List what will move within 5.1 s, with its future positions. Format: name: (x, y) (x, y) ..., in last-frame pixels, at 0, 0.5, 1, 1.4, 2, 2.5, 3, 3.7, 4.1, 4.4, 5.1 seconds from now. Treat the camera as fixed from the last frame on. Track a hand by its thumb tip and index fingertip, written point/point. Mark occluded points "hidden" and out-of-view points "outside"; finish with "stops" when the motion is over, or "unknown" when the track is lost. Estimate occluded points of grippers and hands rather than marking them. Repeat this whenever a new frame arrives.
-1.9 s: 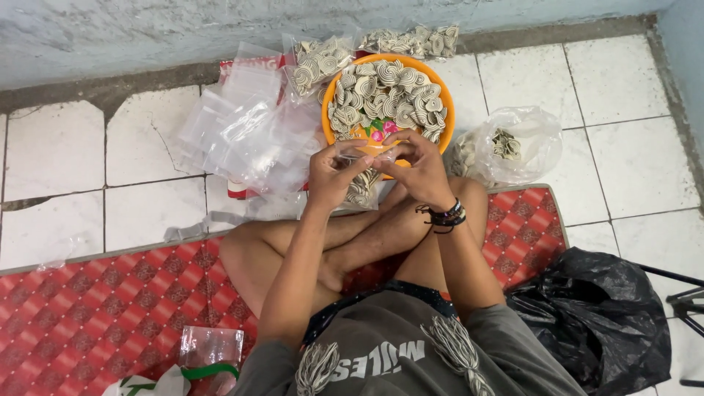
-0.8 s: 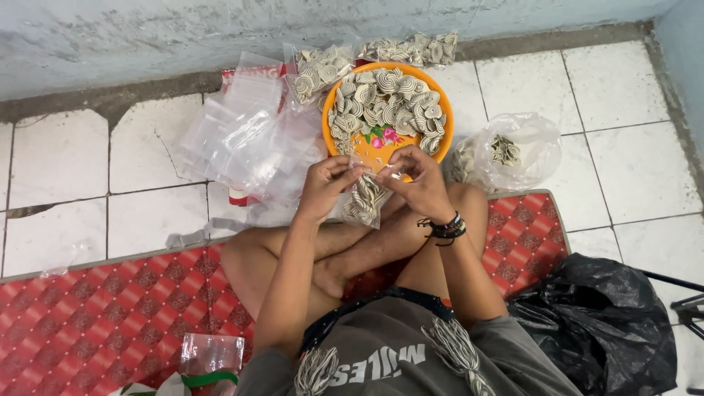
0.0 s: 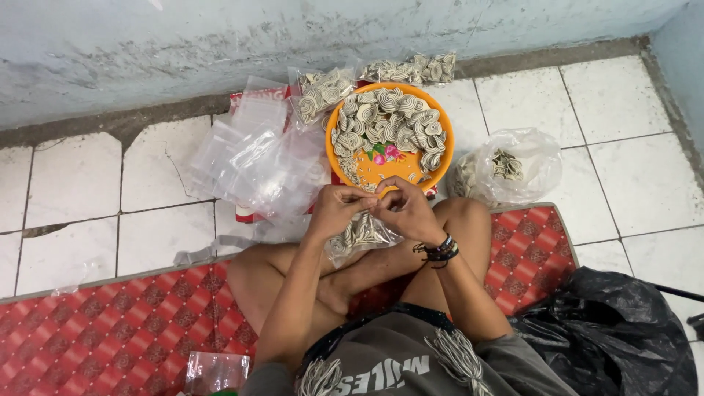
clear zip bag filled with spiral crackers: (362, 230) (359, 224) (359, 224) (361, 224) (358, 220) (361, 223) (359, 229) (361, 223) (360, 194) (362, 190) (401, 95)
left hand: (374, 203)/(373, 196) (370, 205)/(368, 200) (370, 207)/(368, 203) (370, 208)/(368, 204) (367, 199)/(364, 196) (369, 195)/(367, 194) (373, 207)/(370, 202) (366, 201)/(364, 200) (318, 175)/(318, 177) (330, 181)/(331, 185) (328, 173)/(324, 171)
right hand: (375, 214)/(376, 192) (367, 207)/(376, 197) (375, 226)/(377, 204) (376, 226)/(382, 206) (379, 231)/(392, 219) (379, 222)/(393, 216) (370, 224)/(384, 214) (380, 225)/(392, 214) (367, 223)/(386, 177) (359, 221)/(385, 172) (402, 132)/(420, 85)

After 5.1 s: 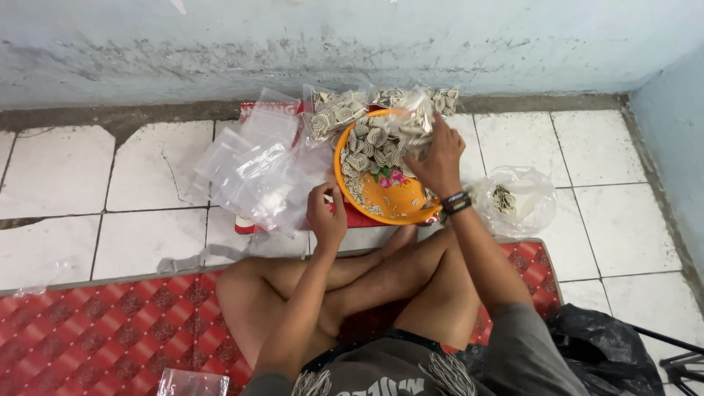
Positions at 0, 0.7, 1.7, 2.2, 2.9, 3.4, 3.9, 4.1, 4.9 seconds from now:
clear zip bag filled with spiral crackers: (414, 119) (382, 100) (377, 92) (360, 99) (352, 102) (366, 97) stops
clear plastic zip bag: hidden hidden hidden hidden hidden hidden hidden (280, 198) (339, 178)
left hand: (337, 187)/(334, 185) (339, 199)/(335, 193) (343, 200)/(337, 191) (343, 200)/(337, 191) (342, 201)/(335, 190) (348, 210)/(338, 199) (343, 204)/(341, 199) (345, 203)/(343, 200) (354, 206)/(340, 196)
right hand: (411, 153)/(433, 111) (393, 120)/(387, 84) (388, 102)/(387, 76) (365, 114)/(364, 81) (360, 110)/(356, 71) (299, 191)/(293, 167) (278, 247)/(266, 208) (280, 257)/(260, 218) (358, 183)/(373, 166)

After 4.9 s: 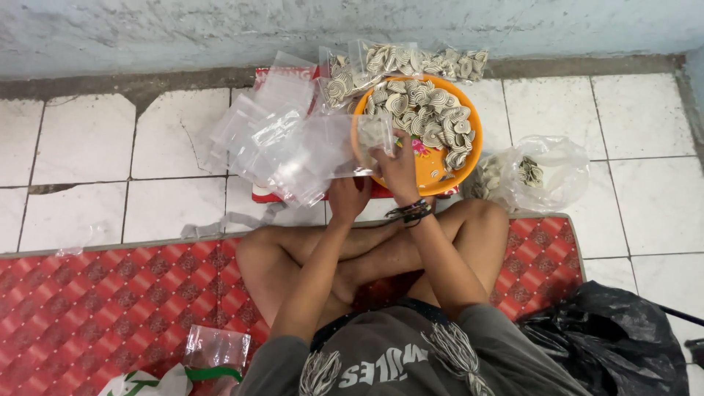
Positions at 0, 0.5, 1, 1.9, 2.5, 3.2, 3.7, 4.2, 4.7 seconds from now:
clear plastic zip bag: (354, 145) (398, 134) (396, 154) (426, 196) (415, 201) (399, 176) (389, 157) (394, 154) (394, 151)
left hand: (369, 175)/(356, 164) (382, 171)/(366, 144) (423, 185)/(369, 103) (434, 202)/(446, 167) (424, 213)/(437, 157) (371, 194)/(380, 149) (342, 161)/(338, 147) (347, 158)/(341, 145) (389, 175)/(354, 123)
right hand: (374, 150)/(390, 133) (426, 160)/(431, 146) (400, 181)/(398, 166) (415, 213)/(420, 209) (424, 217)/(421, 184) (435, 210)/(429, 161) (447, 183)/(435, 149) (441, 166)/(448, 142) (427, 165)/(424, 158)

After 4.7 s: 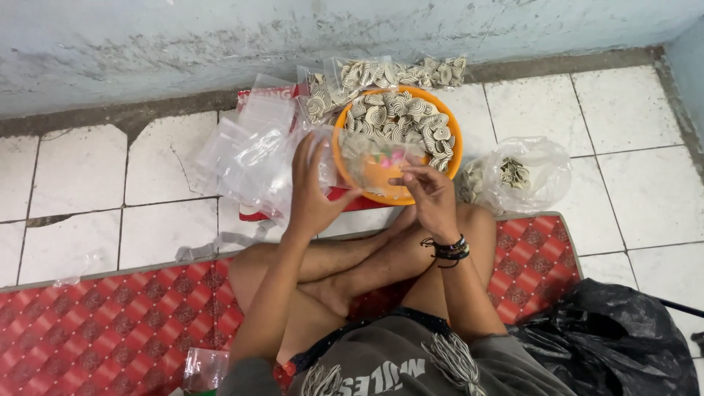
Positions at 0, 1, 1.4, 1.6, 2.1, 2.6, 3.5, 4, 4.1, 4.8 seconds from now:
clear plastic zip bag: (368, 163) (354, 161) stops
small bunch of spiral crackers: hidden hidden hidden (428, 154) (428, 143) (417, 141) (383, 152) (376, 156) stops
left hand: (365, 187)/(325, 138) (369, 178)/(346, 143) (369, 181)/(341, 144) stops
right hand: (403, 174)/(400, 167) (422, 155)/(422, 142) (416, 160)/(422, 153) (422, 155)/(429, 147) (416, 139)/(426, 135) (409, 138)/(418, 131) (381, 153)/(387, 144) (376, 155)/(379, 144) (376, 154)/(379, 142) (378, 153)/(376, 137)

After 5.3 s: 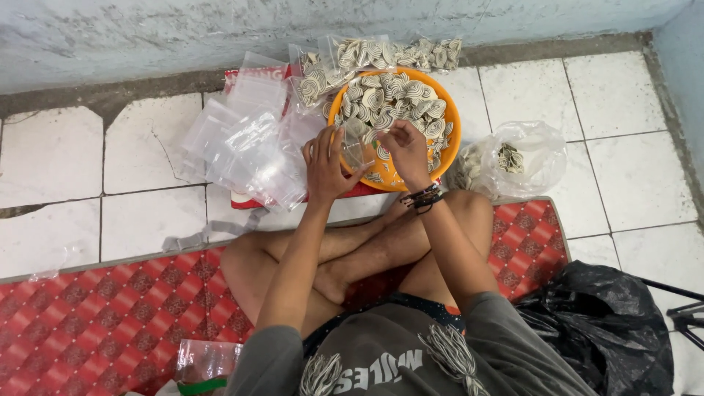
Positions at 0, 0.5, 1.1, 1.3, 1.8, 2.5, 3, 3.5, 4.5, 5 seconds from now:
right hand: (381, 132)/(386, 128) (400, 140)/(399, 139) (417, 142)/(417, 152) (407, 150)/(411, 156) (402, 166)/(399, 154) (369, 149)/(362, 132) (366, 166)/(365, 165) (383, 161)/(381, 160) (389, 155)/(392, 152) (400, 163)/(396, 151)

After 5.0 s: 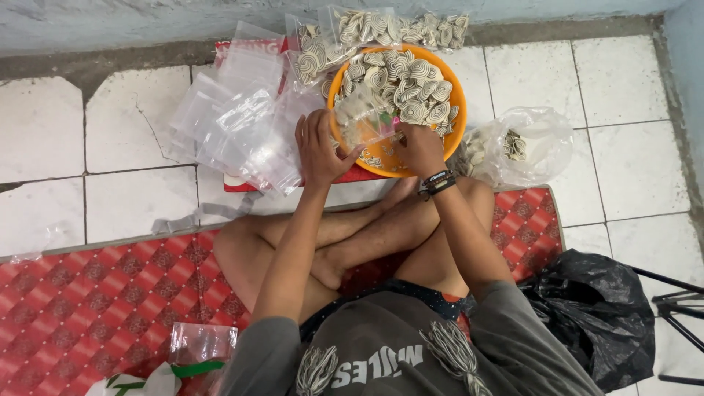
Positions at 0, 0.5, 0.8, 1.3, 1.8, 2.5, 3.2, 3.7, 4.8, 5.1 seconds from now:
right hand: (401, 145)/(397, 133) (364, 156)/(362, 150) (371, 157)/(365, 147) (389, 152)/(385, 142) (380, 161)/(378, 153) (375, 157)/(372, 148) (395, 115)/(402, 109) (375, 99)/(382, 91) (382, 122)/(381, 105) (384, 122)/(379, 121)

